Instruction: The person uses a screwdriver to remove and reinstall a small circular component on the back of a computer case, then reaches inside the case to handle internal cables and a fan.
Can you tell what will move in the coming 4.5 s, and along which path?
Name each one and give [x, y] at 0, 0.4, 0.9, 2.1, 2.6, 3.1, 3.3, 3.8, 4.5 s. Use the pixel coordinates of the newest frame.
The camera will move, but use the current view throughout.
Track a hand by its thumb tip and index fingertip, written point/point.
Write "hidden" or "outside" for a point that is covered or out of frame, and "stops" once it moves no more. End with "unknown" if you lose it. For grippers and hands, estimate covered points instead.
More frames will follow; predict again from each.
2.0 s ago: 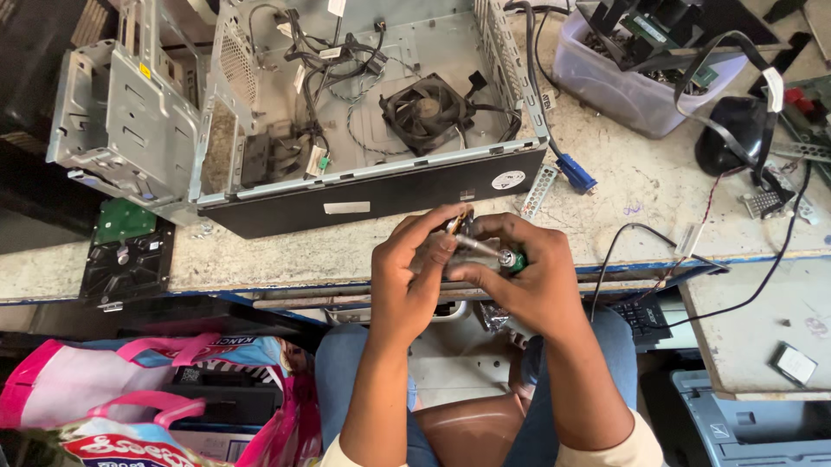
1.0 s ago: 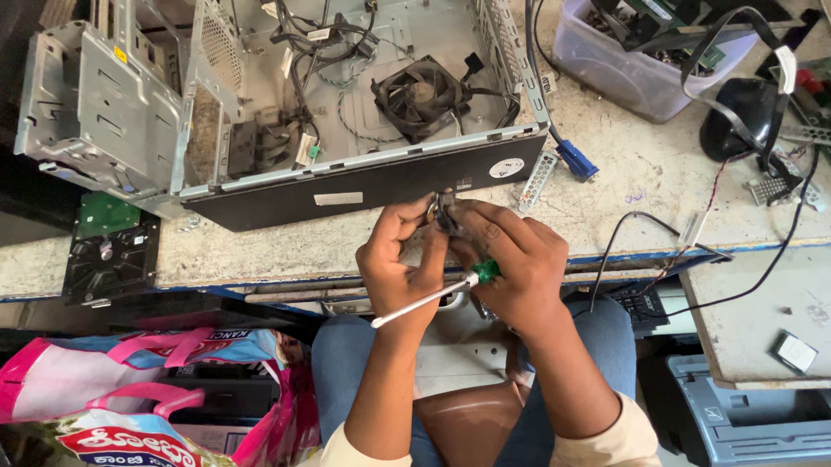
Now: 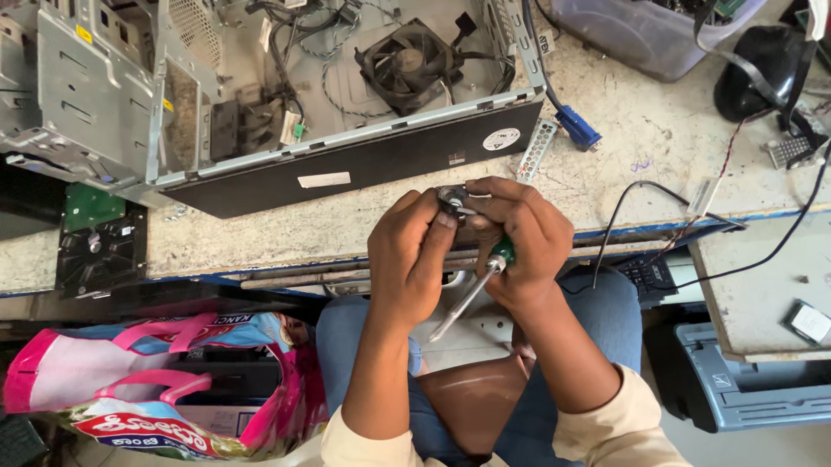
green-handled screwdriver: [492, 269] [614, 214] [577, 205] [505, 231] [565, 199] [562, 199] [560, 194] [550, 201] [562, 191]
small black plastic housing: [456, 198] [517, 175] [552, 150] [551, 159] stops
left hand: [451, 211]/[448, 224] [451, 212]/[449, 225] [454, 215]/[463, 207] [451, 209]/[447, 196] [442, 203]/[437, 193] [443, 200]/[442, 193] [437, 200]/[440, 187] [449, 209]/[439, 189] [434, 200]/[432, 181]
right hand: [474, 202]/[480, 202] [543, 176]/[540, 181] [568, 173]/[564, 155] [497, 225]/[491, 207] [550, 218]/[580, 189] [550, 213]/[576, 192] [551, 206]/[565, 186] [503, 210]/[501, 198] [510, 192]/[515, 193]

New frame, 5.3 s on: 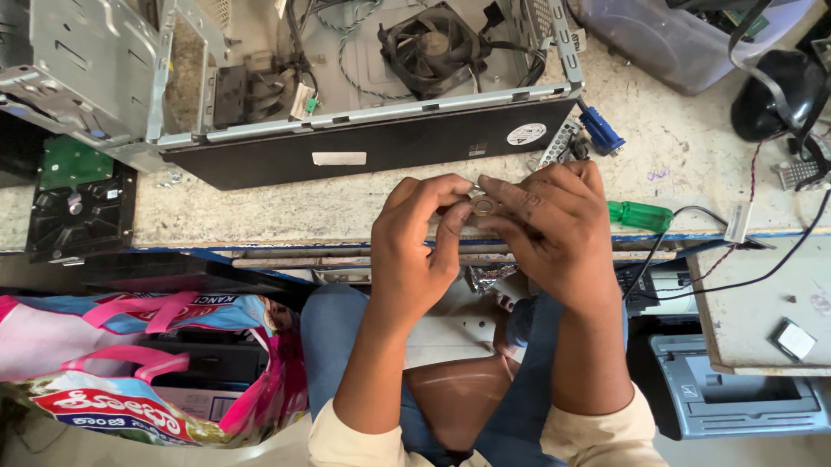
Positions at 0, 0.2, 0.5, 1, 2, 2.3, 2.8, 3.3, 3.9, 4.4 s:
small round brass-rimmed component: [482, 205] [484, 202] [483, 206] [482, 207] [487, 202] [490, 197] [486, 197] [489, 196] [503, 188] [481, 195]
left hand: [464, 205]/[463, 185] [468, 210]/[464, 187] [472, 205]/[464, 190] [466, 203]/[463, 188] [467, 205]/[462, 197] [473, 199]/[463, 189] [470, 200]/[467, 195] [472, 211]/[469, 213] [478, 204]/[474, 181] [469, 199]/[470, 190]
right hand: [483, 223]/[484, 177] [477, 227]/[493, 179] [475, 226]/[492, 185] [476, 225]/[488, 192] [502, 201]/[490, 170] [504, 200]/[496, 177] [485, 217]/[489, 177] [491, 198]/[502, 192] [505, 184]/[512, 184] [490, 206]/[496, 196]

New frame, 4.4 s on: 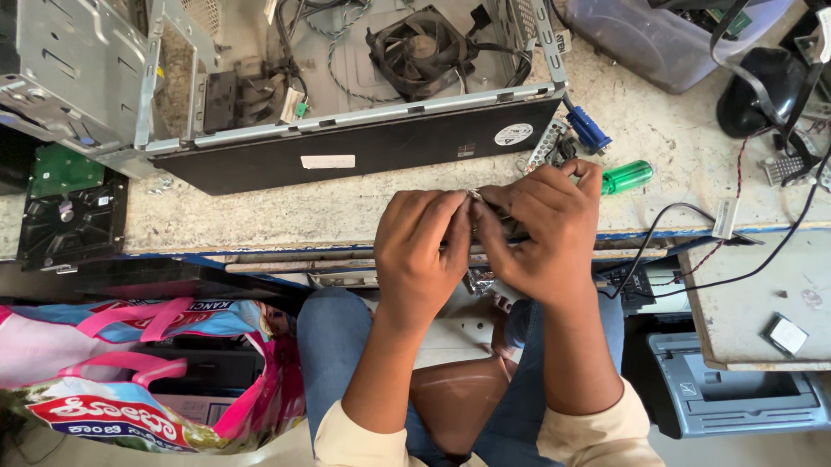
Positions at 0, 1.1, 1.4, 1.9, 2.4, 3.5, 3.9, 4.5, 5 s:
left hand: [461, 202]/[461, 192] [456, 195]/[454, 197] [461, 199]/[446, 174] [456, 197]/[452, 189] [458, 202]/[455, 183] [449, 197]/[444, 183] [461, 197]/[458, 182] [450, 193]/[444, 190] [451, 204]/[446, 199]
right hand: [482, 208]/[487, 197] [473, 226]/[484, 176] [490, 208]/[481, 177] [474, 229]/[473, 190] [476, 209]/[478, 187] [490, 198]/[491, 178] [484, 200]/[478, 180] [474, 205]/[472, 193] [470, 213]/[473, 202]

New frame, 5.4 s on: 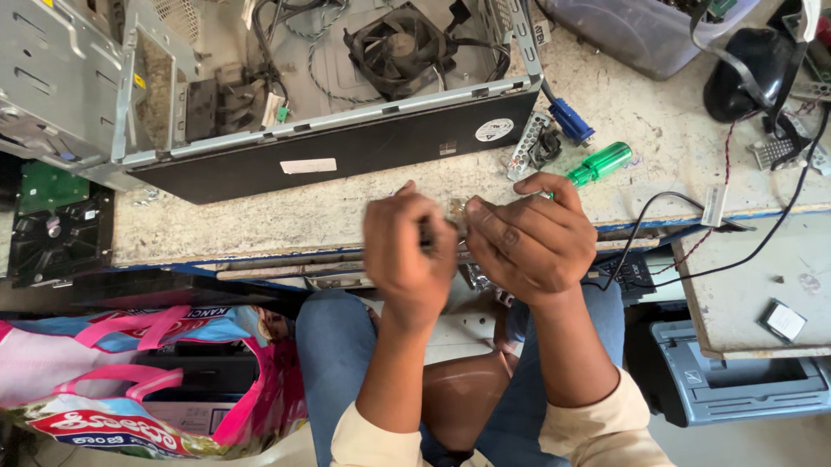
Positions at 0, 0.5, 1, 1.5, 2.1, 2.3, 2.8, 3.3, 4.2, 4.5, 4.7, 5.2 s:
green-handled screwdriver: [556, 188] [561, 192] [561, 189] [559, 196] [565, 181] [570, 180] [564, 178] [573, 181] [579, 189] [576, 187] [572, 183] [598, 172]
small round brass-rimmed component: [460, 209] [487, 185] [476, 187] [472, 190] [469, 190] [465, 188] [468, 192] [476, 193] [477, 200] [472, 199] [470, 194] [468, 194]
left hand: [436, 203]/[433, 200] [478, 204]/[470, 165] [482, 214]/[474, 156] [486, 214]/[467, 164] [487, 218]/[465, 168] [484, 214]/[461, 165] [485, 215]/[465, 170] [488, 216]/[476, 172] [465, 207]/[486, 178] [477, 206]/[480, 184] [478, 205]/[467, 194] [469, 199]/[461, 202]
right hand: [472, 211]/[472, 207] [498, 189]/[511, 172] [506, 187]/[499, 165] [546, 223]/[517, 201] [552, 199]/[540, 191] [562, 192]/[549, 185] [554, 181]/[545, 172] [519, 203]/[526, 181] [498, 209]/[517, 194] [491, 210]/[503, 190] [494, 200]/[498, 182] [529, 178]/[532, 166]

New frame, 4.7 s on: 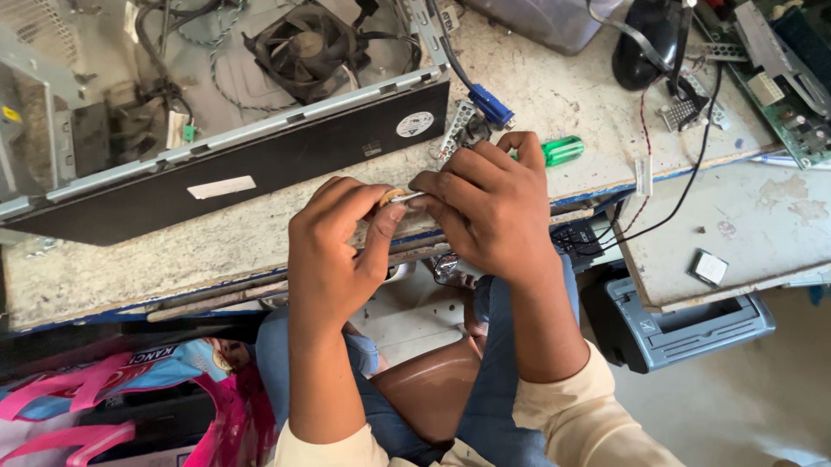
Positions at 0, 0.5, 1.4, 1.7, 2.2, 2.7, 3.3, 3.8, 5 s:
green-handled screwdriver: [491, 174] [509, 162] [497, 195] [504, 182] [489, 183] [497, 183] [506, 168] [507, 176] [507, 176]
small round brass-rimmed component: [393, 197] [389, 197] [378, 193] [375, 183] [378, 188] [368, 190] stops
left hand: [402, 207]/[390, 197] [390, 203]/[385, 206] [366, 187]/[367, 197] [366, 184]/[367, 184] [374, 186]/[371, 183] [364, 187]/[366, 168] stops
right hand: [419, 200]/[420, 182] [451, 173]/[450, 161] [424, 250]/[467, 225] [404, 235]/[456, 177] [404, 262]/[426, 142] [423, 268]/[428, 183] [400, 260]/[460, 144] [427, 174]/[455, 158] [438, 152]/[458, 137]

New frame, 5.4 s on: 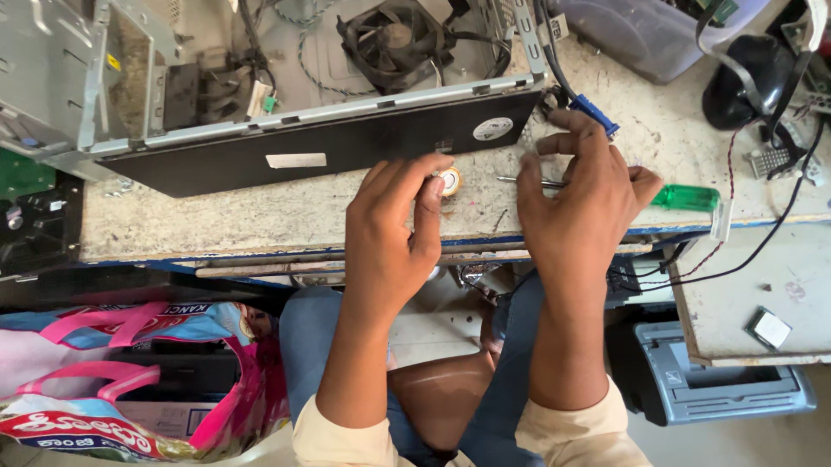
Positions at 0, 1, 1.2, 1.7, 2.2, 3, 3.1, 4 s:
perforated metal slot bracket: [529, 141] [531, 142] [551, 130] [561, 195] [486, 211] [457, 230] [458, 230] [473, 206]
left hand: [440, 179]/[447, 161] [441, 180]/[444, 164] [440, 183]/[444, 164] [437, 186]/[441, 159] [443, 196]/[443, 165] [446, 198]/[448, 179] [443, 202]/[448, 183] [449, 191]/[441, 183]
right hand: [532, 161]/[558, 121] [537, 155]/[553, 152] [561, 161]/[573, 134] [537, 185]/[555, 178] [481, 191]/[503, 200] [458, 201]/[480, 234] [458, 203]/[479, 233] [470, 188]/[474, 182]

